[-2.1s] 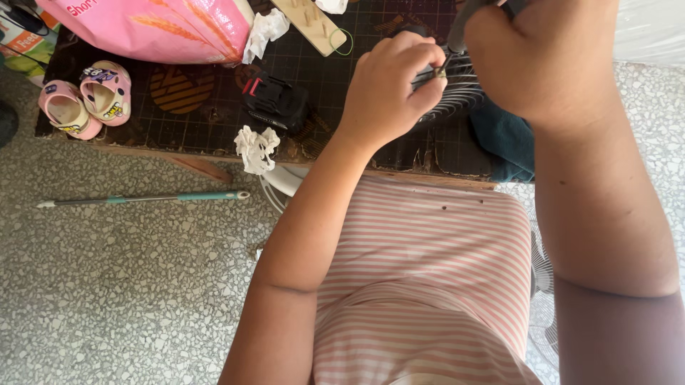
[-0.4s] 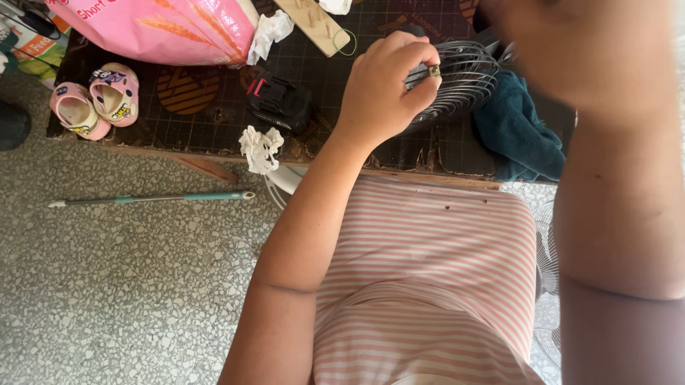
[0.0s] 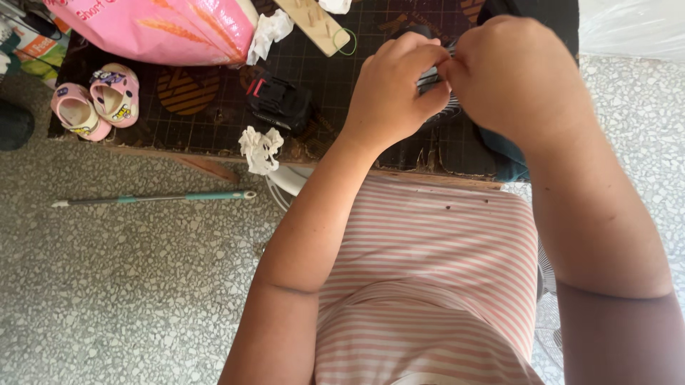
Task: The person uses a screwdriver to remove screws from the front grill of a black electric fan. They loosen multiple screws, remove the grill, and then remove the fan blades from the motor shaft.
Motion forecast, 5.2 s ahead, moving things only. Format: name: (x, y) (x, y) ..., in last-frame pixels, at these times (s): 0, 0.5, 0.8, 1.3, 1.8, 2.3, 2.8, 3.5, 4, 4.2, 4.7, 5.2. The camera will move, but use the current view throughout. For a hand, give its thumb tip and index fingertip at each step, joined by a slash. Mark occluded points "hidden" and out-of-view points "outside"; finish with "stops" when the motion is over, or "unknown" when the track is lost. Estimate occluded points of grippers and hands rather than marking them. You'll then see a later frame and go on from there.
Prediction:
black electric fan with wire grill: (437, 83) (433, 81) (436, 83) (433, 81) (429, 84) (431, 81) (432, 82) (438, 89) (424, 82) (407, 82) (381, 99) (385, 98)
gray-handled screwdriver: hidden hidden hidden hidden hidden hidden hidden (513, 109) (497, 122) (489, 132) (481, 143) (482, 151)
left hand: (446, 86)/(445, 62) (449, 90)/(446, 68) (447, 90)/(445, 63) (447, 87)/(443, 68) (445, 89)/(442, 63) (444, 88)/(442, 62) (443, 86)/(442, 63) (440, 83)/(434, 65) (418, 58)/(409, 50) (395, 42)/(386, 38) (332, 34)/(331, 36) (328, 31)/(330, 45)
right hand: (445, 64)/(471, 72) (453, 73)/(462, 74) (445, 65)/(470, 73) (446, 66)/(474, 72) (440, 69)/(465, 71) (450, 68)/(461, 67) (445, 64)/(462, 66) (468, 52)/(469, 51) (482, 65)/(484, 66) (469, 80)/(471, 81) (460, 100)/(461, 101) (463, 108)/(466, 108)

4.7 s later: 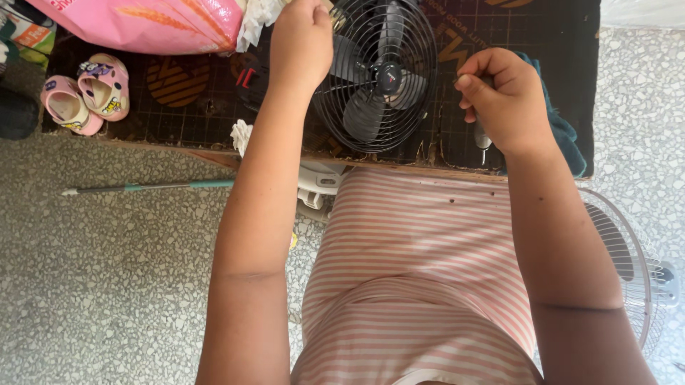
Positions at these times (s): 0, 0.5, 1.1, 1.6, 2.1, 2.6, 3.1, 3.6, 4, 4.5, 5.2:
black electric fan with wire grill: (377, 75) (381, 74) (379, 74) (371, 67) (367, 63) (195, 58) (226, 65) (237, 58) (273, 48) (399, 46) (474, 114)
gray-handled screwdriver: (483, 123) (484, 132) (500, 144) (480, 158) (469, 159) (441, 114) (417, 74) (412, 77) (415, 88) (479, 142) (557, 116)
left hand: (321, 3)/(321, 6) outside/(320, 15) (346, 57)/(323, 15) (335, 75)/(308, 25) (331, 78)/(295, 39) (132, 88)/(156, 49) (175, 120)/(183, 83) (171, 112)/(176, 69) (201, 101)/(198, 55) (322, 85)/(319, 45) (465, 126)/(491, 43)
right hand: (461, 76)/(462, 77) (465, 84)/(468, 85) (507, 95)/(504, 100) (487, 115)/(485, 118) (468, 116)/(465, 120) (408, 80)/(418, 81) (377, 32)/(376, 34) (376, 39)/(371, 35) (391, 25)/(382, 32) (498, 93)/(471, 64) (494, 126)/(501, 51)

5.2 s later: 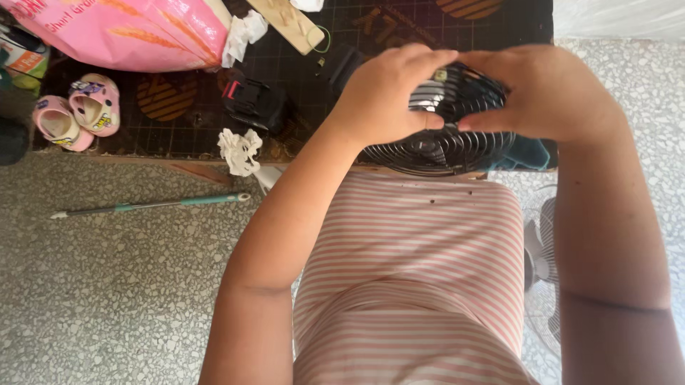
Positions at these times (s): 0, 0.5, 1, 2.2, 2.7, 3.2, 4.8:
black electric fan with wire grill: (444, 115) (445, 82) (452, 88) (456, 81) (445, 63) (465, 66) (465, 84)
gray-handled screwdriver: (520, 113) (576, 90) (531, 76) (504, 69) (483, 46) (525, 24) hidden
left hand: (438, 128)/(453, 49) (438, 106)/(437, 49) (457, 108)/(451, 66) (463, 105)/(455, 62) (470, 64)/(460, 38) (477, 70)/(471, 49) (464, 83)/(463, 63)
right hand: (463, 126)/(463, 56) (608, 67)/(615, 42) (594, 55)/(589, 43) (549, 48)/(533, 54) (453, 36)/(456, 41) (547, 32)/(547, 39) unknown

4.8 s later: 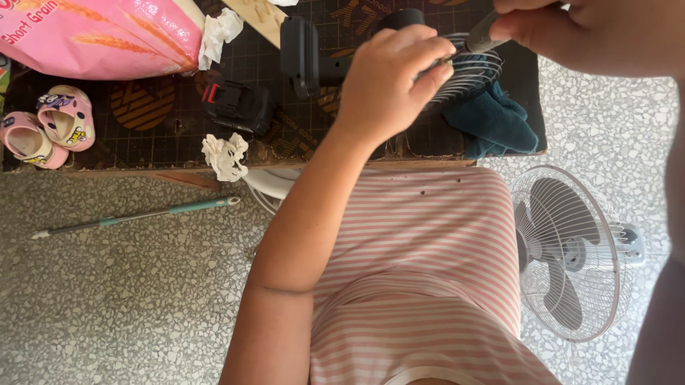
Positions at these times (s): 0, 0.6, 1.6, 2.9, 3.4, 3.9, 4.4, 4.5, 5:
black electric fan with wire grill: (449, 71) (443, 81) (458, 79) (448, 77) (461, 94) (428, 66) (434, 56) (433, 59) (440, 75)
gray-handled screwdriver: hidden (477, 24) outside outside outside outside outside outside outside
left hand: (448, 70)/(447, 48) (444, 74)/(441, 51) (458, 73)/(454, 50) (447, 60)/(440, 40) (460, 103)/(458, 84) (434, 68)/(423, 40) (441, 43)/(430, 18) (440, 44)/(429, 18) (448, 54)/(437, 30)

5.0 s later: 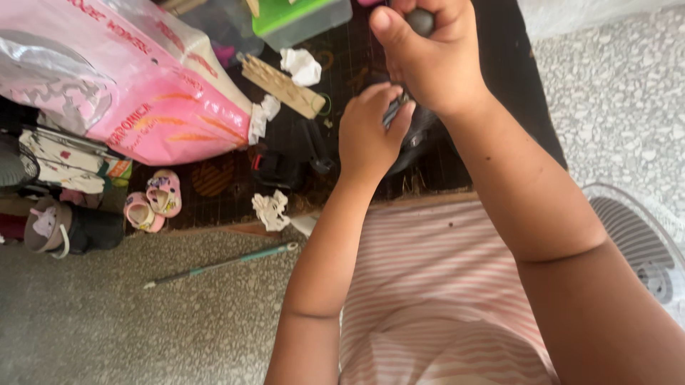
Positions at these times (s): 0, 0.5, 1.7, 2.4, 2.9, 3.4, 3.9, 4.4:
black electric fan with wire grill: (407, 123) (412, 126) (410, 118) (412, 132) (402, 110) (408, 110) (412, 124) (423, 121)
gray-handled screwdriver: (415, 27) (398, 47) (420, 39) (381, 86) (387, 47) (415, 54) (416, 66) (434, 75)
left hand: (409, 106)/(397, 90) (413, 122)/(410, 102) (409, 119)/(400, 103) (408, 122)/(401, 109) (392, 100)/(381, 86) (405, 100)/(392, 85) (409, 119)/(399, 104) (431, 131)/(419, 112)
right hand: (378, 20)/(392, 34) (382, 90)/(393, 88) (388, 25)/(414, 22) (375, 119)/(375, 101) (378, 24)/(380, 19) outside/(409, 16) (415, 63)/(427, 73) (414, 71)/(430, 67)

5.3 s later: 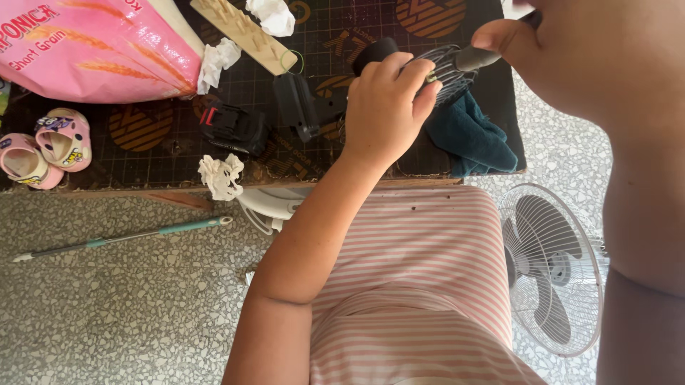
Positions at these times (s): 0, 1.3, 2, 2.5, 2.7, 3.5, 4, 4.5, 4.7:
black electric fan with wire grill: (437, 81) (440, 86) (436, 94) (409, 99) (394, 89) (402, 80) (388, 89) (397, 101) (395, 106)
gray-handled screwdriver: (479, 56) (474, 61) (456, 60) (417, 40) outside (395, 63) (258, 36) (305, 56) (300, 68)
left hand: (435, 87)/(429, 63) (437, 94)/(432, 72) (432, 92)/(426, 74) (416, 74)/(418, 2) (405, 30)/outside (406, 93)/(396, 51) (271, 36)/(244, 17) (312, 76)/(292, 36) (314, 91)/(290, 42)
right hand: (483, 41)/(517, 21) (475, 40)/(504, 18) (467, 70)/(491, 55) (426, 52)/(416, 29) (403, 21)/outside (435, 64)/(457, 9) (414, 105)/(430, 48) (411, 130)/(444, 81) (411, 132)/(444, 84)

